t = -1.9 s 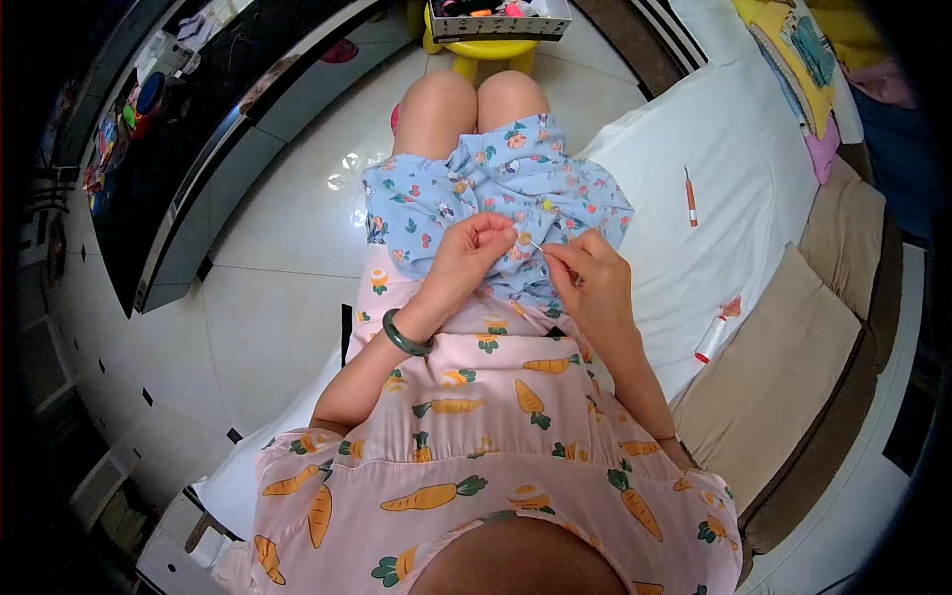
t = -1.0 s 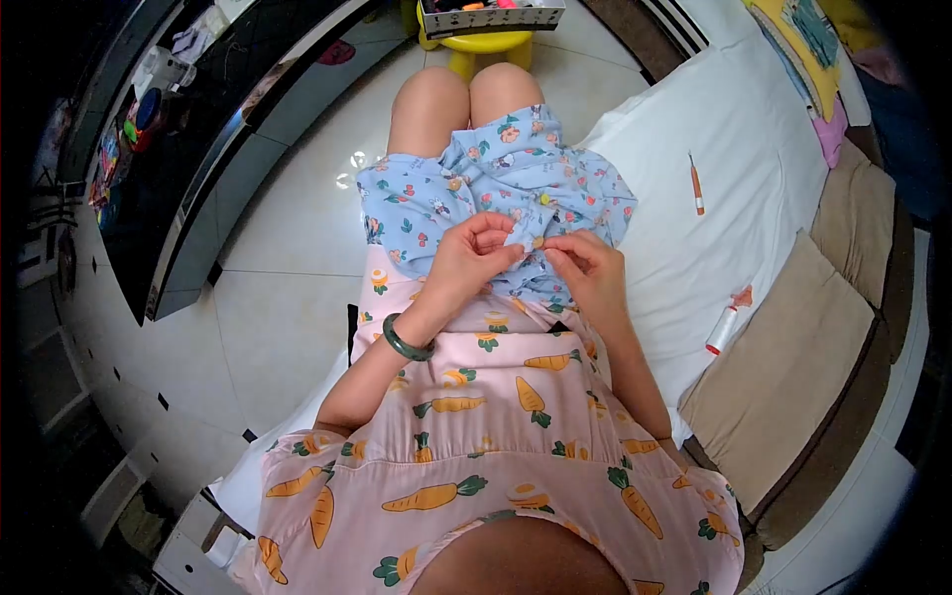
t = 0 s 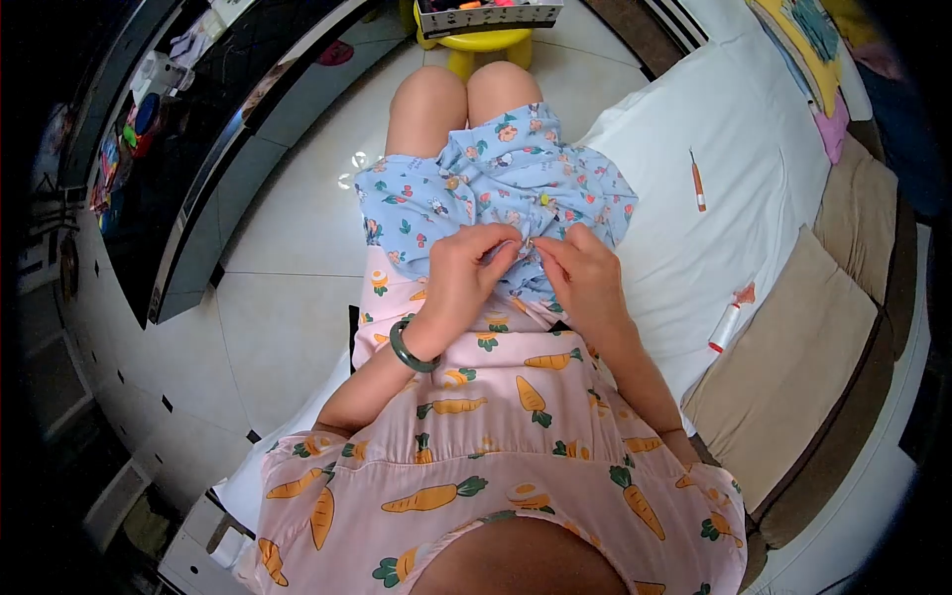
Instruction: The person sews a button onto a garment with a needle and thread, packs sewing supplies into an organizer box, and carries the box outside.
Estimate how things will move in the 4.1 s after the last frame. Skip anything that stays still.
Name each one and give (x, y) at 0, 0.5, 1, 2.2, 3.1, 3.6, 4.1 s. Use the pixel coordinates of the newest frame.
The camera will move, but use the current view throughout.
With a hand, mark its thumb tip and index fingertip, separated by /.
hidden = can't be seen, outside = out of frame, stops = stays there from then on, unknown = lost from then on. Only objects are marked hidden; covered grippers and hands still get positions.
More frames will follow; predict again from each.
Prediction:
light blue floral garment: (500, 193) (499, 196) (501, 195) (503, 190) (528, 191) (541, 192) (533, 189)
small tan button: (527, 245) hidden hidden hidden (593, 216) (602, 224) (592, 223)
sewing needle with white thread: (533, 242) (531, 246) (533, 245) (553, 231) (770, 320) (632, 235) (639, 218)
left hand: (513, 245)/(510, 240) (512, 252)/(510, 256) (513, 251)/(513, 258) (536, 231)/(537, 232) (586, 204)/(587, 203) (595, 213)/(596, 208) (583, 212)/(583, 213)
right hand: (551, 255)/(545, 242) (553, 245)/(543, 237) (548, 244)/(543, 238) (559, 227)/(565, 201) (799, 337)/(794, 339) (632, 237)/(652, 210) (651, 198)/(649, 179)

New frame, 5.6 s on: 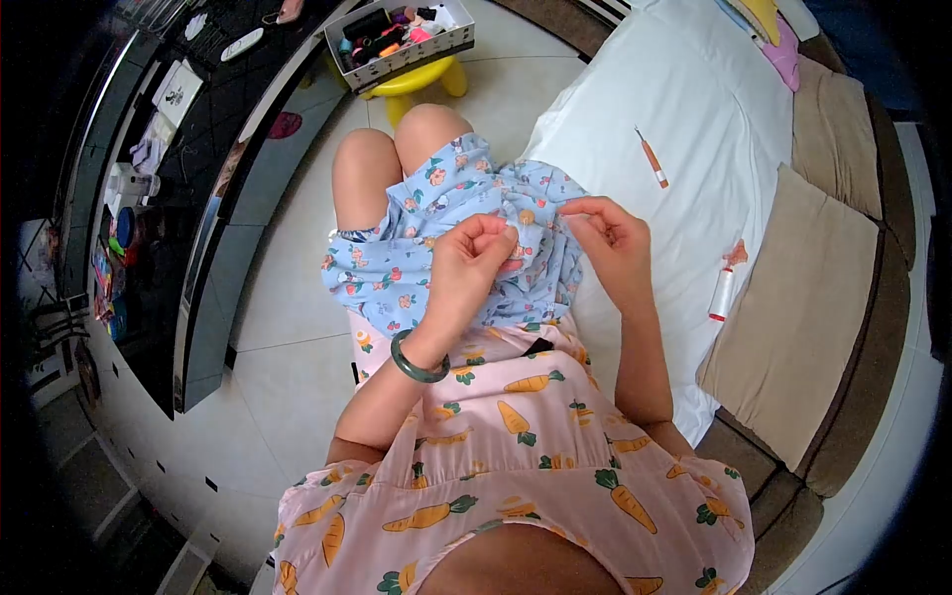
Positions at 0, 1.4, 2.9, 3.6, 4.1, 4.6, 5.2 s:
small tan button: hidden (522, 211) (534, 227) (546, 237) (508, 225) (474, 235) (479, 243)
sewing needle with white thread: (562, 216) (570, 231) (548, 248) (547, 246) (615, 221) (691, 222) (506, 229)
left hand: (512, 230)/(515, 235) (499, 212)/(514, 213) (520, 227)/(530, 227) (533, 232)/(540, 238) (491, 218)/(498, 227) (458, 221)/(461, 228) (443, 249)/(438, 244)
right hand: (573, 223)/(566, 215) (581, 231)/(577, 229) (558, 254)/(560, 245) (552, 246)/(555, 239) (675, 212)/(661, 219) (730, 218)/(720, 215) (507, 244)/(512, 249)

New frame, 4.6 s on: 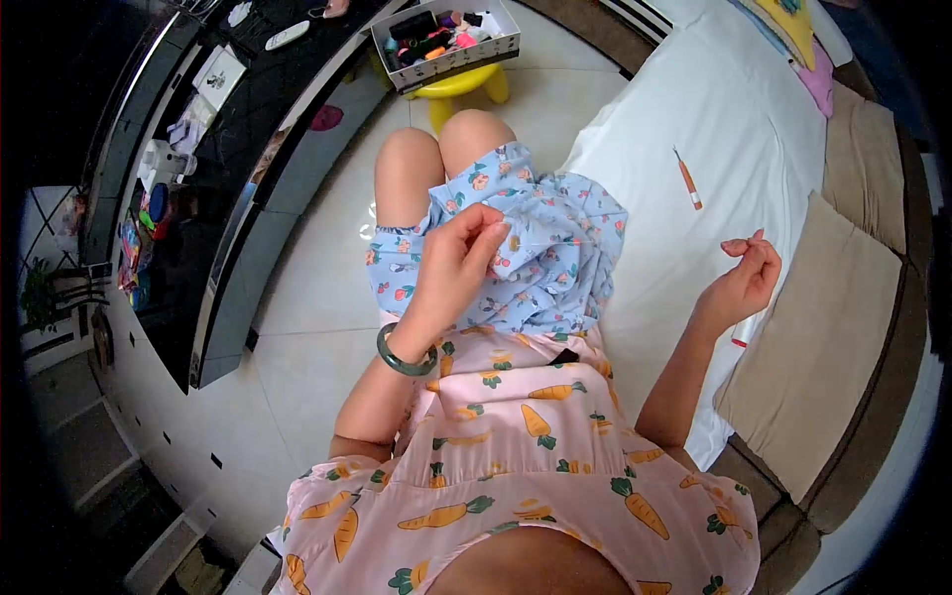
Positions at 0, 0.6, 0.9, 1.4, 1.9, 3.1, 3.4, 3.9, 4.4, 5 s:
small tan button: (515, 242) (519, 250) (503, 242) (494, 240) (490, 237) (519, 251) (527, 254) (517, 258) stops
sewing needle with white thread: (723, 245) (545, 239) (526, 233) (535, 220) (513, 245) (511, 248) (564, 199) (674, 191) (618, 182) (518, 243)
left hand: (500, 227)/(503, 234) (483, 253)/(478, 248) (487, 251)/(485, 252) (484, 246)/(485, 249) (478, 237)/(480, 238) (492, 283)/(515, 262) (512, 258)/(512, 248) (506, 251)/(511, 256) (508, 259)/(508, 252) (506, 259)/(508, 257)
right hand: (760, 244)/(751, 241) (545, 254)/(549, 258) (527, 241)/(534, 246) (531, 228)/(531, 230) (525, 255)/(525, 243) (525, 247)/(528, 240) (580, 180)/(573, 191) (699, 188)/(690, 192) (626, 186)/(626, 171) (532, 239)/(527, 234)

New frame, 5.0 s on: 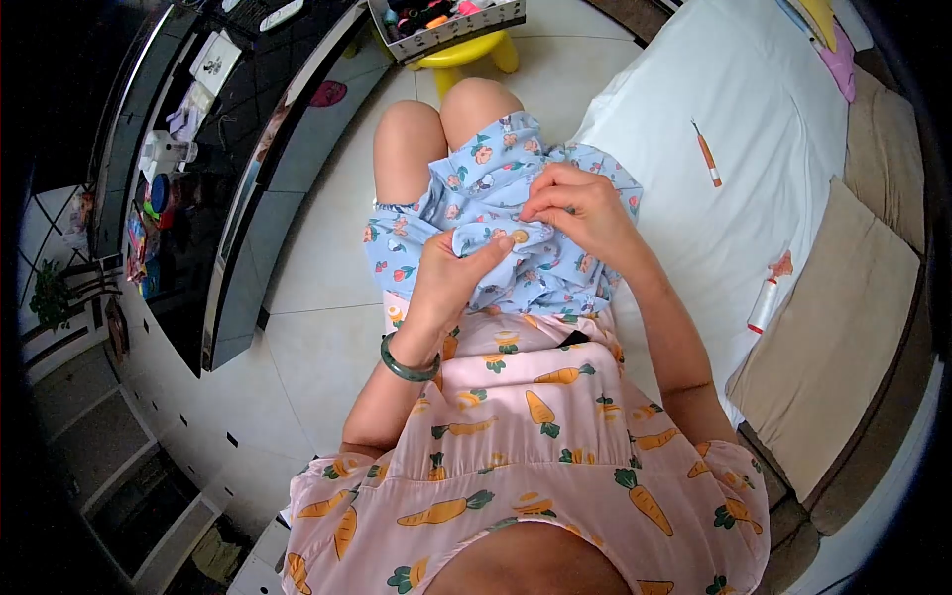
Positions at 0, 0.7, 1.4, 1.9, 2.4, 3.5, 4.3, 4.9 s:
small tan button: (519, 235) (517, 238) (519, 237) (516, 241) (515, 240) (513, 235) (498, 243) (499, 245)
sewing needle with white thread: (522, 222) (521, 226) (521, 225) (522, 229) (521, 230) (563, 237) (551, 246) (513, 256)
left hand: (508, 240)/(510, 237) (510, 241)/(516, 236) (507, 236)/(516, 232) (508, 245)/(509, 234) (509, 244)/(513, 239) (506, 241)/(507, 243) (494, 254)/(488, 245) (489, 254)/(479, 246)
right hand: (537, 218)/(532, 213) (532, 223)/(529, 220) (534, 222)/(530, 219) (536, 227)/(533, 222) (534, 227)/(531, 223) (619, 203)/(611, 208) (576, 248)/(570, 238) (535, 265)/(528, 253)

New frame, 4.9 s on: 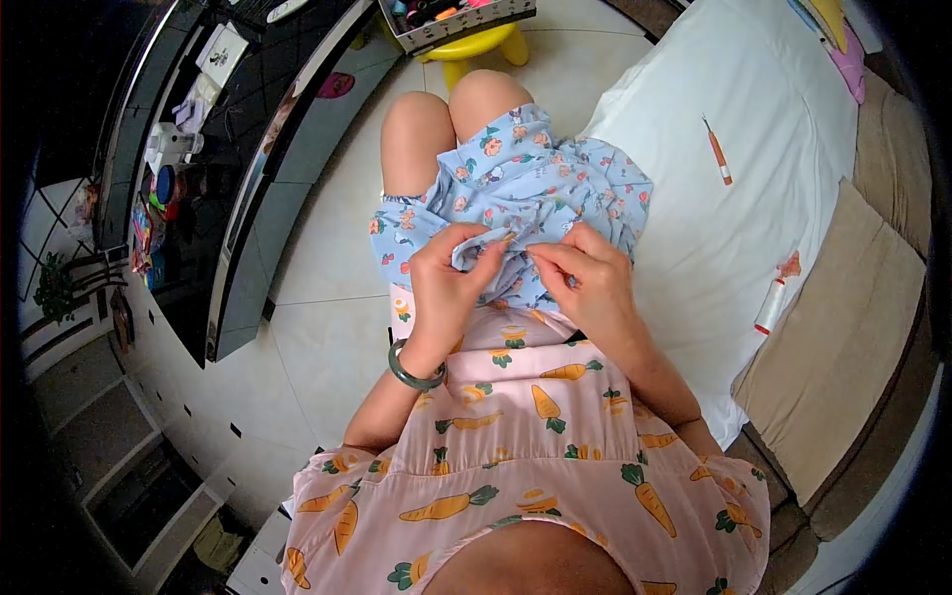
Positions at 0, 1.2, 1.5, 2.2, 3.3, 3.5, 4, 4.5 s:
small tan button: (507, 238) (539, 247) (534, 246) stops
sewing needle with white thread: (522, 250) (594, 181) (686, 172) (684, 180) (540, 227) stops
left hand: (498, 247)/(487, 239) (529, 256)/(526, 245) (522, 251)/(528, 243) (519, 251)/(520, 240) (521, 246)/(526, 239) (521, 248)/(526, 238) (517, 247)/(513, 240) (521, 250)/(525, 245)
right hand: (544, 260)/(537, 247) (610, 167)/(601, 174) (721, 167)/(710, 167) (708, 165)/(697, 165) (561, 223)/(551, 217) stops

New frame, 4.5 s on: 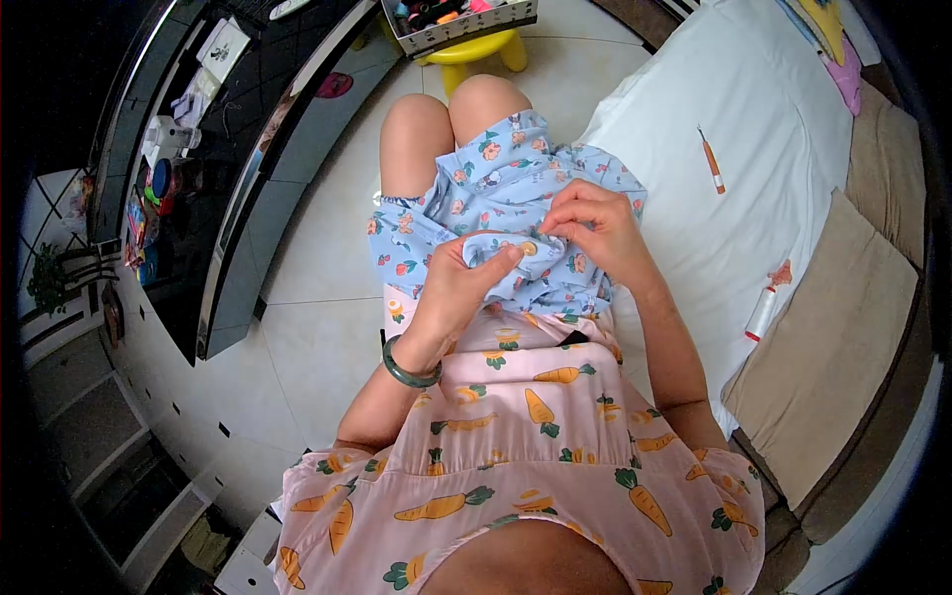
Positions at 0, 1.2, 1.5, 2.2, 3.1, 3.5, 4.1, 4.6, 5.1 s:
small tan button: (528, 248) (517, 230) (511, 230) (509, 232) hidden hidden (529, 245) stops
sewing needle with white thread: (540, 234) (720, 233) (725, 239) (531, 252) (533, 250) (538, 242) (697, 194) (692, 193) (538, 228)
left hand: (518, 253)/(522, 248) (508, 237)/(513, 233) (500, 236)/(503, 232) (503, 240)/(499, 230) (502, 272)/(523, 245) (505, 288)/(540, 264) (519, 246)/(525, 239) (516, 244)/(516, 235) (518, 251)/(512, 233)
right hand: (555, 233)/(549, 227) (763, 238)/(757, 237) (764, 246)/(759, 245) (549, 258)/(544, 247) (533, 249)/(544, 242) (540, 235)/(543, 234) (726, 183)/(719, 182) (715, 179)/(708, 177) (559, 224)/(552, 218)

